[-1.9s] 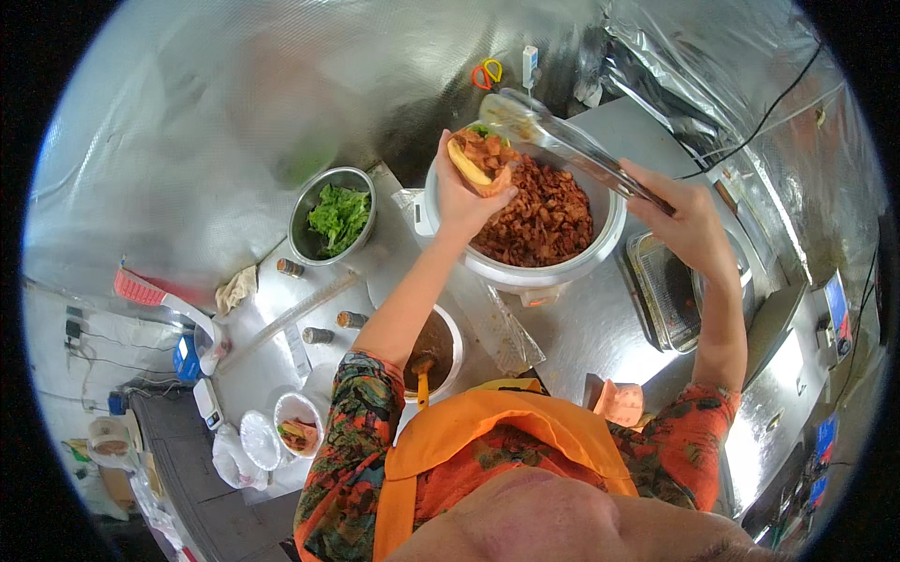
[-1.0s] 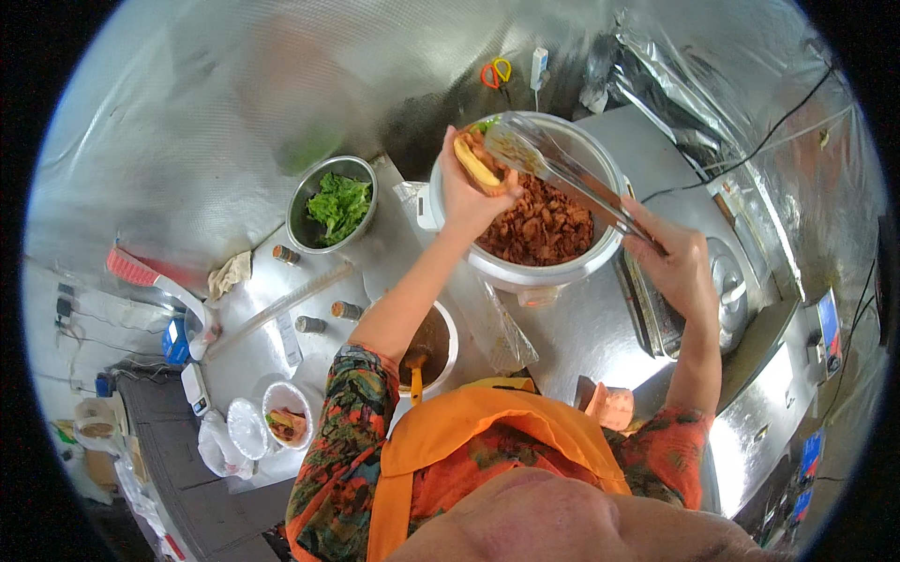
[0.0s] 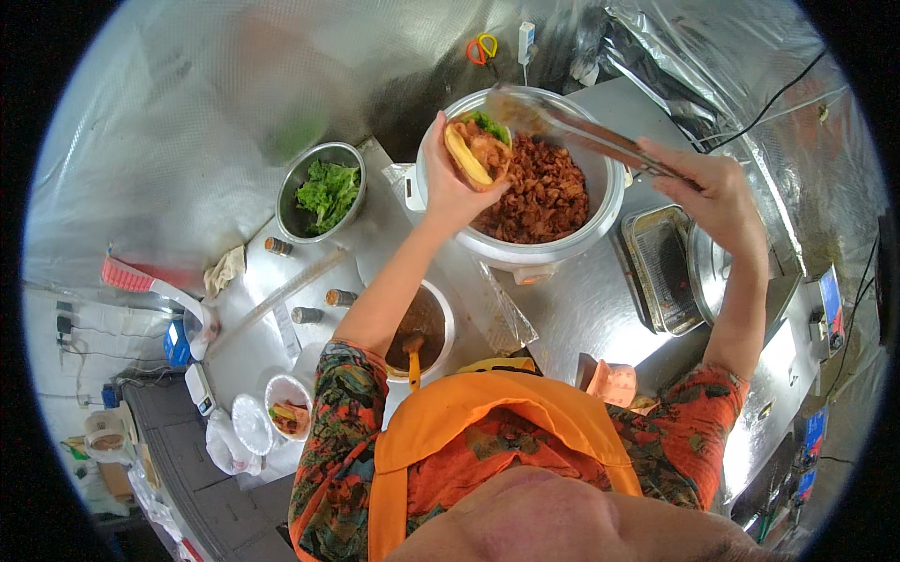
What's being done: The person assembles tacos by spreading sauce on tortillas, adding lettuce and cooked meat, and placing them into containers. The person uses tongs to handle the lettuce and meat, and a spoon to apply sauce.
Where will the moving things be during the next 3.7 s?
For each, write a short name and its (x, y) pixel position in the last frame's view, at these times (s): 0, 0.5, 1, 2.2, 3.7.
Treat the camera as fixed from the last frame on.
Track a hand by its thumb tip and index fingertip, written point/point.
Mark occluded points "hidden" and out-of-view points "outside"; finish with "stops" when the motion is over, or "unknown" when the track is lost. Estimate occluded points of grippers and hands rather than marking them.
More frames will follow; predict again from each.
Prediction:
filled taco in orange paper wrapper: (478, 149) (485, 148) (475, 146) (330, 297) (231, 334)
metal tongs: (591, 136) (574, 120) (559, 155) (489, 224) (489, 224)
left hand: (504, 182)/(438, 114) (509, 181)/(444, 114) (508, 180)/(437, 113) (259, 394)/(238, 335) (248, 461)/(236, 458)
right hand: (661, 183)/(646, 142) (645, 184)/(632, 138) (623, 204)/(610, 156) (257, 396)/(219, 339) (197, 367)/(201, 361)

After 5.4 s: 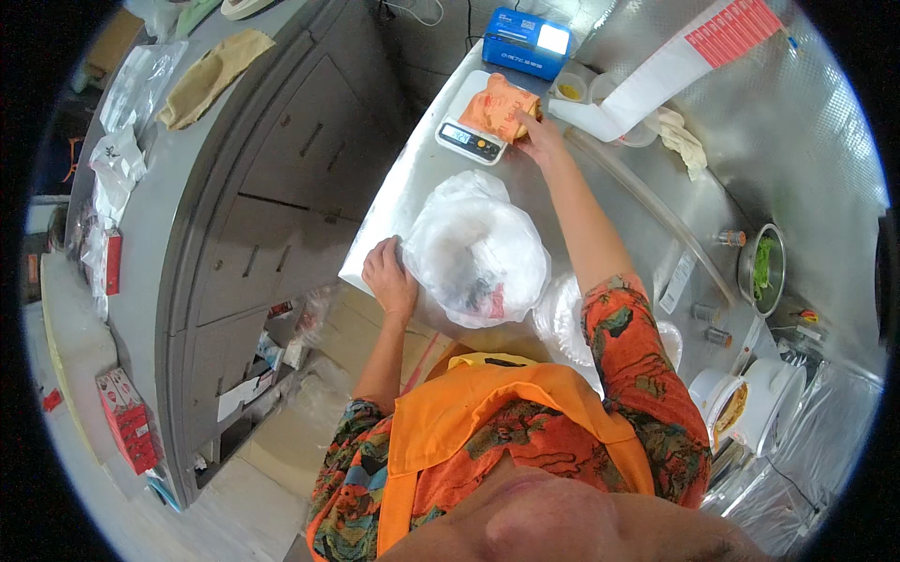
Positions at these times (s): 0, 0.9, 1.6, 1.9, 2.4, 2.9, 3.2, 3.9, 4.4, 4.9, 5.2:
filled taco in orange paper wrapper: (502, 110) (657, 342) (666, 349) stops
filled taco in orange paper wrapper: (645, 367) (645, 367) (644, 362) (649, 362) (594, 204) (501, 111) (496, 109) (496, 109) (503, 113) (680, 351) (643, 363)
left hand: (404, 260)/(395, 238) (393, 322)/(378, 309) (421, 324)/(413, 309) (403, 295)/(394, 279) (414, 265)/(408, 246) (420, 273)/(410, 255) (420, 274)/(410, 257) (419, 272)/(409, 255) (419, 270)/(408, 252) (424, 263)/(400, 243) (417, 256)/(397, 237)
right hand: (518, 106)/(520, 110) (653, 360)/(672, 340) (627, 372)/(657, 353) (636, 371)/(657, 354) (632, 209)/(628, 192) (527, 105)/(520, 108) (541, 97)/(520, 108) (553, 98)/(524, 115) (515, 108)/(523, 113) (674, 365)/(696, 344) (638, 370)/(658, 357)

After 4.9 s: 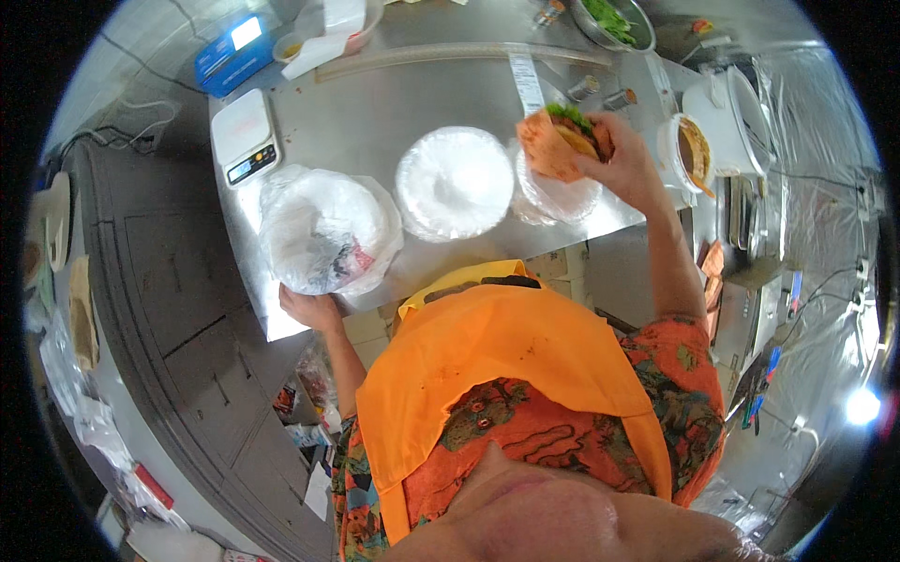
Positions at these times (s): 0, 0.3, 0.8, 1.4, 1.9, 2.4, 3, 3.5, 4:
filled taco in orange paper wrapper: (562, 142) (557, 182) stops
metal tongs: (765, 145) (765, 145) (765, 145) (765, 145) (765, 145) (765, 145) (741, 109) (632, 194) (630, 185)
left hand: (314, 273)/(286, 276) (307, 273)/(281, 274) (301, 288)/(284, 284) (339, 325)/(316, 327) (452, 334)/(434, 332) (483, 289)/(466, 278) (535, 248)/(530, 233) (554, 231)/(561, 215) (557, 230)/(564, 213)
right hand: (568, 160)/(577, 122) (558, 192)/(568, 166) (572, 205)/(580, 164) (729, 187)/(727, 175) (754, 149)/(765, 144) (743, 134)/(751, 112) (760, 156)/(760, 131) (657, 207)/(649, 183) (669, 214)/(658, 190)

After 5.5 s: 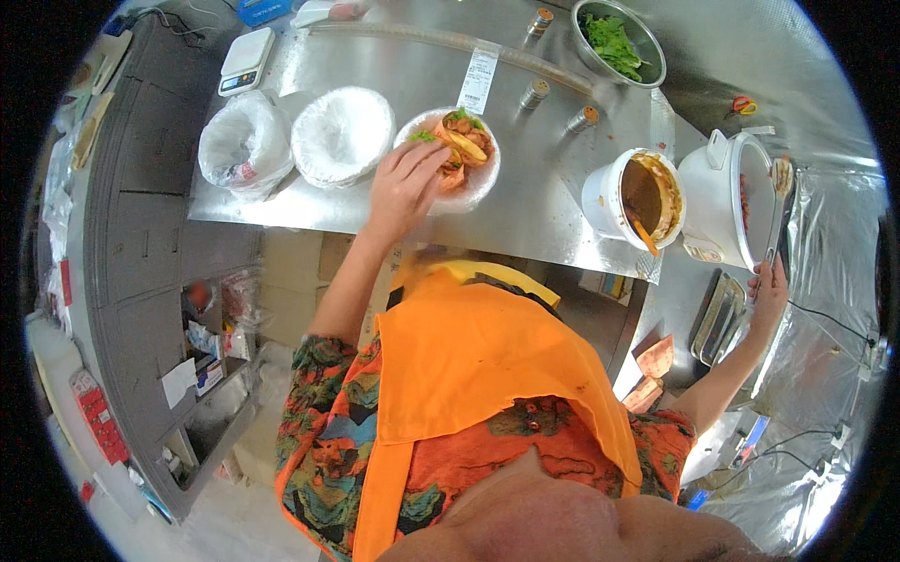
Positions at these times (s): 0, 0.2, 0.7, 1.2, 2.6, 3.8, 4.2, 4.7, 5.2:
metal tongs: (778, 225) (770, 233) (669, 153) (523, 129) (782, 187) (529, 147) (784, 212) (746, 235) (746, 235)
round white plastic-lined container: (449, 160) (449, 160) (449, 160) (449, 160) (449, 160) (449, 160) (449, 160) (449, 160) (410, 133)
stack of white plastic-lined containers: (343, 136) (343, 136) (343, 136) (343, 136) (343, 136) (343, 136) (343, 136) (295, 127) (344, 156)
left hand: (434, 178)/(443, 160) (433, 169)/(437, 156) (428, 171)/(429, 152) (381, 220)/(376, 204) (376, 211)/(375, 195) (385, 221)/(384, 205) (351, 195)/(345, 163) (314, 182)/(308, 167) (340, 227)/(348, 211)
right hand: (764, 262)/(767, 251) (762, 259)/(767, 253) (697, 201)/(704, 169) (581, 146)/(562, 118) (778, 230)/(789, 220) (575, 179)/(568, 155) (773, 233)/(782, 230) (698, 194)/(701, 180) (440, 185)/(434, 182)

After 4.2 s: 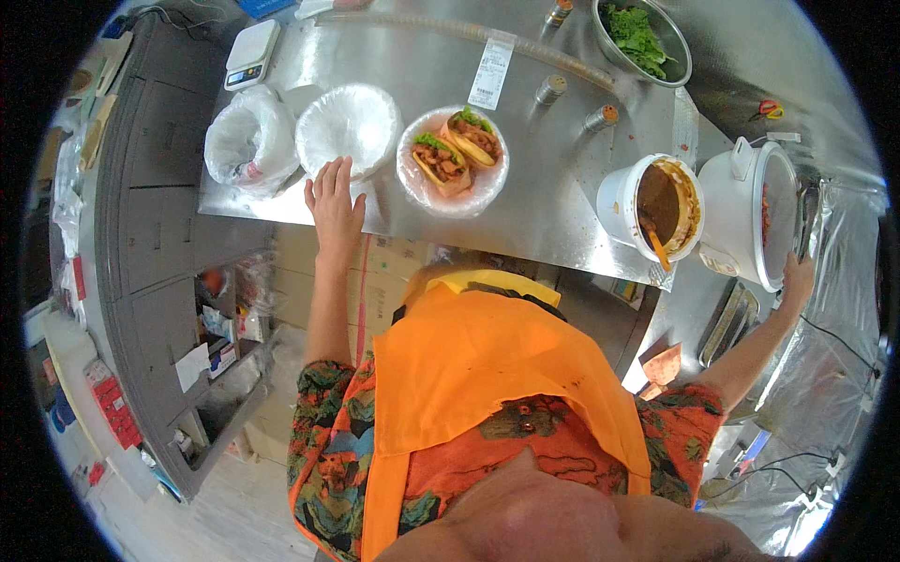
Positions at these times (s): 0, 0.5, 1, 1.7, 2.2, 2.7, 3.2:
metal tongs: (804, 229) (764, 250) stops
round white plastic-lined container: (453, 162) (453, 162) (415, 133) (348, 127) stops
stack of white plastic-lined containers: (347, 131) (294, 130) (343, 163) (485, 171) stops
empty tortilla in orange paper wrapper: (662, 364) (662, 364) (662, 364) (662, 364) (655, 338) (664, 307) (651, 324)
left hand: (357, 194)/(350, 162) (317, 184)/(310, 169) (343, 232)/(349, 218) (452, 212)/(454, 212) (593, 311)/(607, 309) (646, 325)/(685, 292) (630, 350)/(656, 277)
right hand: (792, 250)/(802, 248) (717, 206)/(721, 190) (448, 185)/(442, 180) (650, 346)/(644, 340) (667, 341)/(677, 344) (662, 318)/(673, 310) (673, 339)/(685, 319)

